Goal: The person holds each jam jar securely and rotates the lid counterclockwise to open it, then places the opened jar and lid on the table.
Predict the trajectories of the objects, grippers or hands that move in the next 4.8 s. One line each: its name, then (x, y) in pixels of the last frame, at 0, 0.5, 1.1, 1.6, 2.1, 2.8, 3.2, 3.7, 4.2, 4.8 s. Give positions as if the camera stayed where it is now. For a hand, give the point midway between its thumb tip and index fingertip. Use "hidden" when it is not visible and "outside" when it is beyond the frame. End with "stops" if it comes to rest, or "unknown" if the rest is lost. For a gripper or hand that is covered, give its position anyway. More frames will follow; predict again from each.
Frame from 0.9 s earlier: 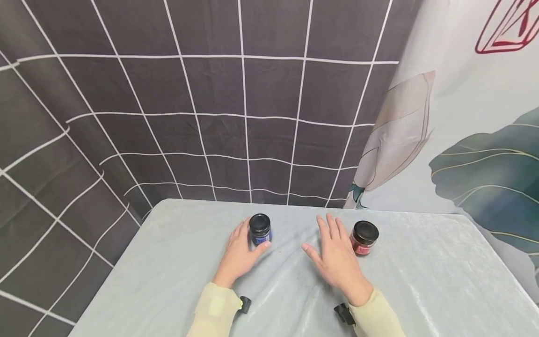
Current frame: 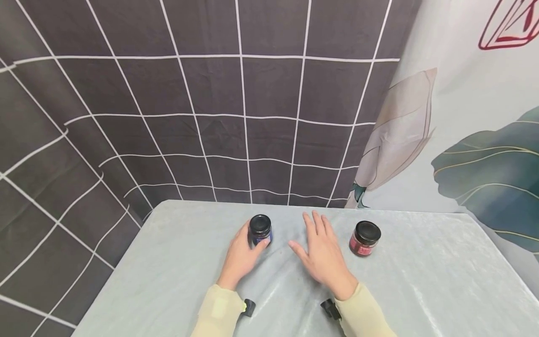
black jar lid with white lining: (260, 223) (260, 223) (261, 223) (261, 224) (264, 224) (268, 224) (272, 225) (275, 225) (277, 227) (280, 227)
left hand: (262, 229) (264, 230) (265, 232) (266, 233) (267, 233) (270, 232) (274, 233) (277, 234) stops
right hand: (302, 229) (293, 227) (283, 226) (278, 223) (277, 220) (278, 218) (277, 216) (277, 218) (276, 223) (280, 222)

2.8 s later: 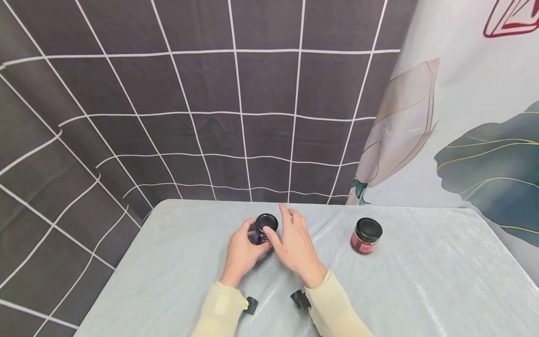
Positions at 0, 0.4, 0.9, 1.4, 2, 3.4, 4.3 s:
blue-labeled glass jam jar: (261, 233) (263, 234) (266, 234) (267, 236) stops
black jar lid with white lining: (267, 223) (271, 224) (274, 224) stops

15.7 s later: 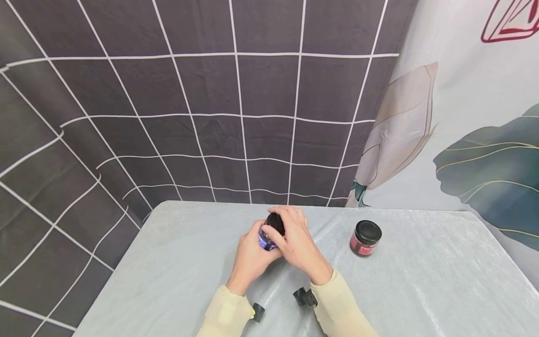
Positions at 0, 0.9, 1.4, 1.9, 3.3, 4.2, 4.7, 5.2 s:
blue-labeled glass jam jar: (267, 239) (266, 236) (266, 233) (265, 231) (259, 225) (256, 225) stops
black jar lid with white lining: (275, 224) (278, 220) (281, 217) (284, 214) (285, 214) (283, 216) (284, 219) (282, 223)
left hand: (282, 237) (279, 235) (275, 235) (273, 232) (264, 223) (260, 222) stops
right hand: (269, 221) (273, 216) (276, 213) (280, 210) (283, 211) (281, 216) (282, 219) (281, 222)

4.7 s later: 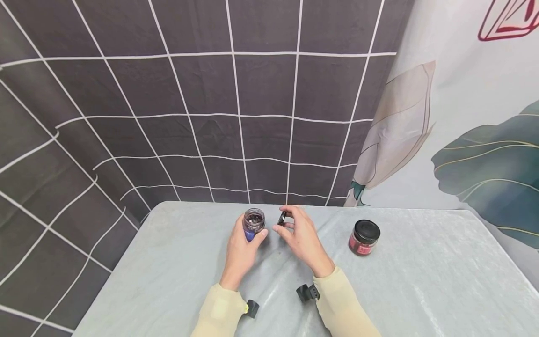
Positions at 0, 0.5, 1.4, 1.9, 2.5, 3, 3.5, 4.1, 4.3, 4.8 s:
black jar lid with white lining: (282, 219) (280, 223) (280, 228) (279, 231) (279, 234) stops
right hand: (280, 219) (280, 222) (281, 227) (281, 232) (281, 235) stops

